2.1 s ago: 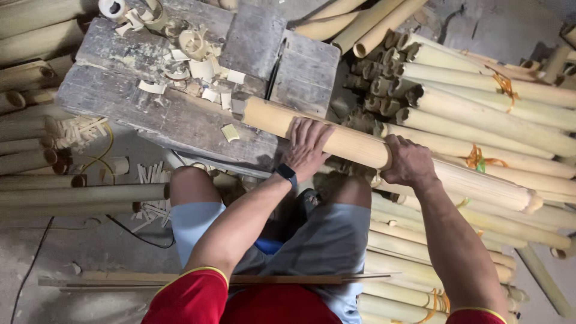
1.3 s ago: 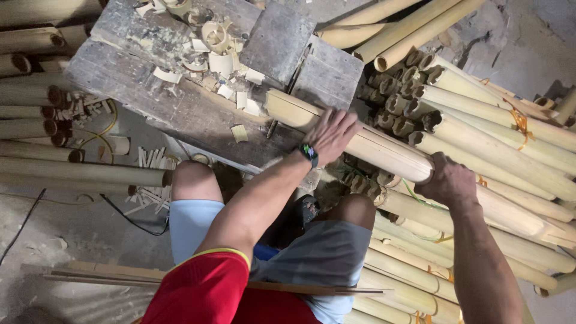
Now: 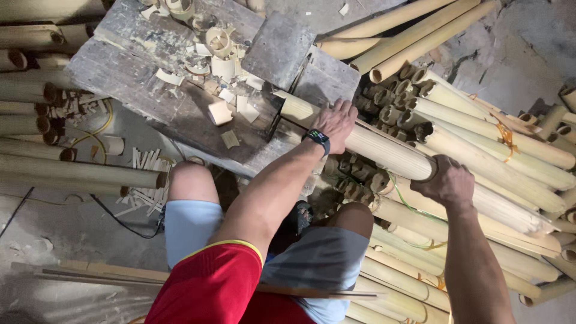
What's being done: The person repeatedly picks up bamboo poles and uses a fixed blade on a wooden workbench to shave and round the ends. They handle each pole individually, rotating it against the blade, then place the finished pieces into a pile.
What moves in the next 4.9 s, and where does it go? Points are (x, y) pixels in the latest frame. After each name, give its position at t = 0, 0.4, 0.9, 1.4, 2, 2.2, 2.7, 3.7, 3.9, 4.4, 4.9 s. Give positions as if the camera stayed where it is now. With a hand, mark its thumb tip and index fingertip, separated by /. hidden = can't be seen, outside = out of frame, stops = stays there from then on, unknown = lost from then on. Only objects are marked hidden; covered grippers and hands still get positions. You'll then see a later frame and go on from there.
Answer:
pale tan bamboo pole: (419, 168) (417, 167) (415, 163) (413, 164) (405, 190) (381, 211) (353, 225) (337, 228) (346, 232) (505, 254) (471, 263)
thin bamboo measuring strip: (419, 150) hidden hidden hidden hidden hidden hidden (337, 221) (342, 224) (349, 216) (355, 209)
left hand: (338, 137)/(350, 110) (340, 125)/(350, 114) (338, 134)/(348, 112) (336, 150)/(346, 113) (342, 174)/(343, 129) (252, 132)/(253, 127) (236, 162)/(243, 153) (222, 192)/(206, 187) (225, 201)/(210, 193) (252, 157)/(241, 119) (164, 140)/(164, 128)
right hand: (412, 184)/(433, 161) (409, 186)/(425, 164) (409, 186)/(423, 163) (404, 186)/(418, 156) (402, 213)/(422, 187) (385, 231)/(409, 206) (365, 243)/(387, 217) (329, 241)/(318, 236) (370, 229)/(359, 217) (525, 252)/(535, 241) (441, 273)/(470, 262)

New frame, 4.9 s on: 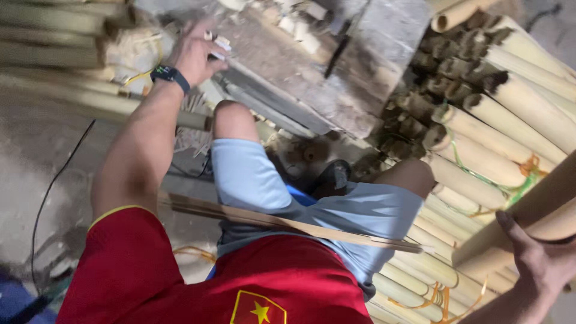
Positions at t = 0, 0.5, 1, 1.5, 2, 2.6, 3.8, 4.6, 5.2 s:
pale tan bamboo pole: (540, 212) (431, 124) (427, 119) (423, 149) (442, 133) (448, 119) (451, 111) (468, 109) (440, 226)
thin bamboo measuring strip: (414, 148) (420, 144) (421, 133) (432, 146) hidden hidden (476, 112) hidden hidden
bunch of thin bamboo slats: (261, 221) (261, 221) (269, 209) (273, 198) stops
short tan bamboo offcut: hidden hidden hidden hidden hidden hidden hidden (330, 22) (383, 96)
left hand: (226, 63)/(228, 50) (341, 169)/(339, 151) (340, 220)/(347, 215) (378, 85)/(376, 90) (389, 105)/(374, 99) (396, 107)/(412, 63) (391, 86)/(406, 57) (396, 91)/(416, 40) (387, 122)/(374, 71)
right hand: (502, 219)/(537, 212) (438, 176)/(446, 140) (443, 161)/(445, 127) (431, 173)/(439, 134) (445, 149)/(462, 125) (445, 139)/(463, 115) (455, 136)/(482, 115) (465, 131)/(491, 108) (439, 253)/(463, 240)

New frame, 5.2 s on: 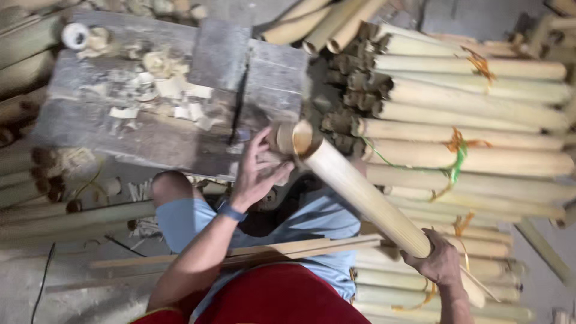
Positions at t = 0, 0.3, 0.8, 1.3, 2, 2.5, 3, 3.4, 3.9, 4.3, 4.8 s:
pale tan bamboo pole: (396, 225) (405, 260) (405, 287) hidden hidden hidden hidden hidden hidden hidden hidden
thick cream bamboo pole: hidden hidden (467, 279) (467, 279) (434, 276) (459, 292) (399, 243) (318, 210) (333, 204) (368, 174) (348, 132)
thin bamboo measuring strip: hidden hidden hidden hidden (385, 259) (434, 304) (415, 228) (347, 210) (338, 196) (349, 162) (363, 121)
short tan bamboo offcut: (290, 138) (339, 137) hidden hidden hidden hidden hidden hidden hidden hidden hidden
left hand: (290, 168)/(265, 127) (342, 130)/(335, 116) (320, 175)/(315, 164) (318, 220)/(317, 207) (301, 231)/(301, 218) (393, 281)/(400, 239) (312, 227)/(331, 216) (188, 200)/(201, 183) (201, 202)/(208, 194) (226, 139)/(204, 128) (311, 146)/(310, 112)
right hand: (404, 252)/(420, 231) (408, 288)/(427, 272) (381, 301)/(382, 302) unknown

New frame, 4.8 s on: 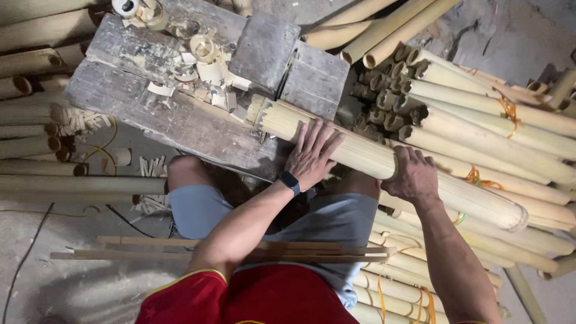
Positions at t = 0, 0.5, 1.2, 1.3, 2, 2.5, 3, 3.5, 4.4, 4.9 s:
thick cream bamboo pole: (387, 164) (383, 152) (389, 150) (391, 149) (388, 149) (392, 182) (382, 212) (364, 199) (435, 197) (380, 201)
thin bamboo measuring strip: (392, 149) hidden hidden hidden hidden hidden hidden (358, 180) (360, 187) (362, 190)
short greenish bamboo offcut: hidden hidden hidden hidden (261, 104) (259, 87) hidden hidden hidden hidden
left hand: (334, 163)/(344, 132) (329, 137)/(339, 116) (327, 141)/(340, 115) (331, 147)/(344, 118) (344, 156)/(354, 117) (295, 114)/(278, 92) (246, 59)/(229, 38) (272, 136)/(246, 107) (286, 151)/(269, 137) (343, 164)/(343, 126)
right hand: (381, 181)/(396, 149) (391, 182)/(406, 148) (395, 178)/(413, 141) (397, 177)/(414, 143) (396, 177)/(406, 146) (395, 201)/(412, 167) (377, 226)/(400, 197) (370, 187)/(374, 173) (455, 195)/(440, 187) (393, 216)/(383, 172)

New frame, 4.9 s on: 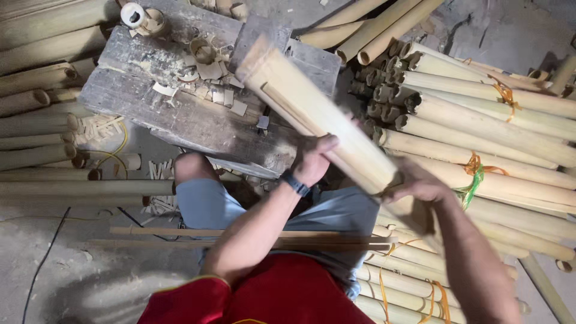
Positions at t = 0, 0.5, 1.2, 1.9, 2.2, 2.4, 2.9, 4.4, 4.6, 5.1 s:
thick cream bamboo pole: (369, 169) (372, 166) (381, 150) (386, 149) (388, 146) (391, 144) (390, 141) (392, 219) (423, 241) (419, 291)
bunch of thin bamboo slats: (248, 240) (248, 240) (248, 240) (248, 240) (248, 240) (248, 240) (248, 240) (248, 240) (248, 240) (259, 256)
left hand: (335, 141)/(335, 109) (326, 123)/(324, 128) (328, 141)/(337, 111) (329, 146)/(337, 116) (328, 145)/(332, 111) (324, 139)/(329, 107) (328, 130)/(337, 100) (239, 101)/(230, 65) (270, 139)/(261, 107) (279, 266)/(286, 258)
right hand: (391, 198)/(380, 157) (376, 188)/(397, 157) (392, 174)/(402, 138) (400, 175)/(416, 144) (399, 171)/(414, 139) (398, 167)/(417, 133) (399, 164)/(409, 128) (394, 240)/(419, 213) (403, 276)/(431, 272) (403, 299)/(409, 304)

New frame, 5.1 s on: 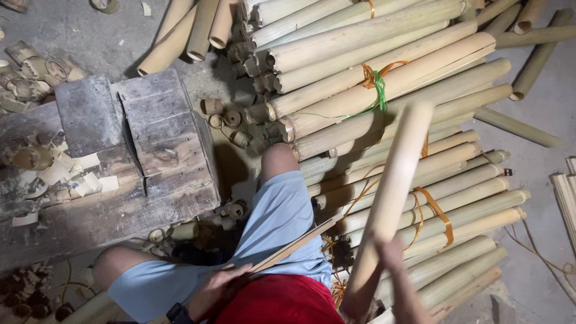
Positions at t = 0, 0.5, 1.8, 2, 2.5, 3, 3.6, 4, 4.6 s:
bamboo pole with jagged ends: (369, 34) (369, 34) (373, 47) (343, 83) (251, 191) (260, 180) (281, 127) (280, 109) (284, 99)
thin bamboo measuring strip: hidden hidden (394, 199) (391, 180) (252, 191) (258, 175) (261, 127) (262, 98) hidden
left hand: (245, 280)/(250, 266) (246, 282)/(250, 265) (315, 73)/(293, 78) (256, 141)/(235, 126) (109, 275)/(101, 254) (137, 233)/(119, 232) (230, 172)/(203, 146) (220, 144)/(192, 116) (216, 138)/(192, 107)

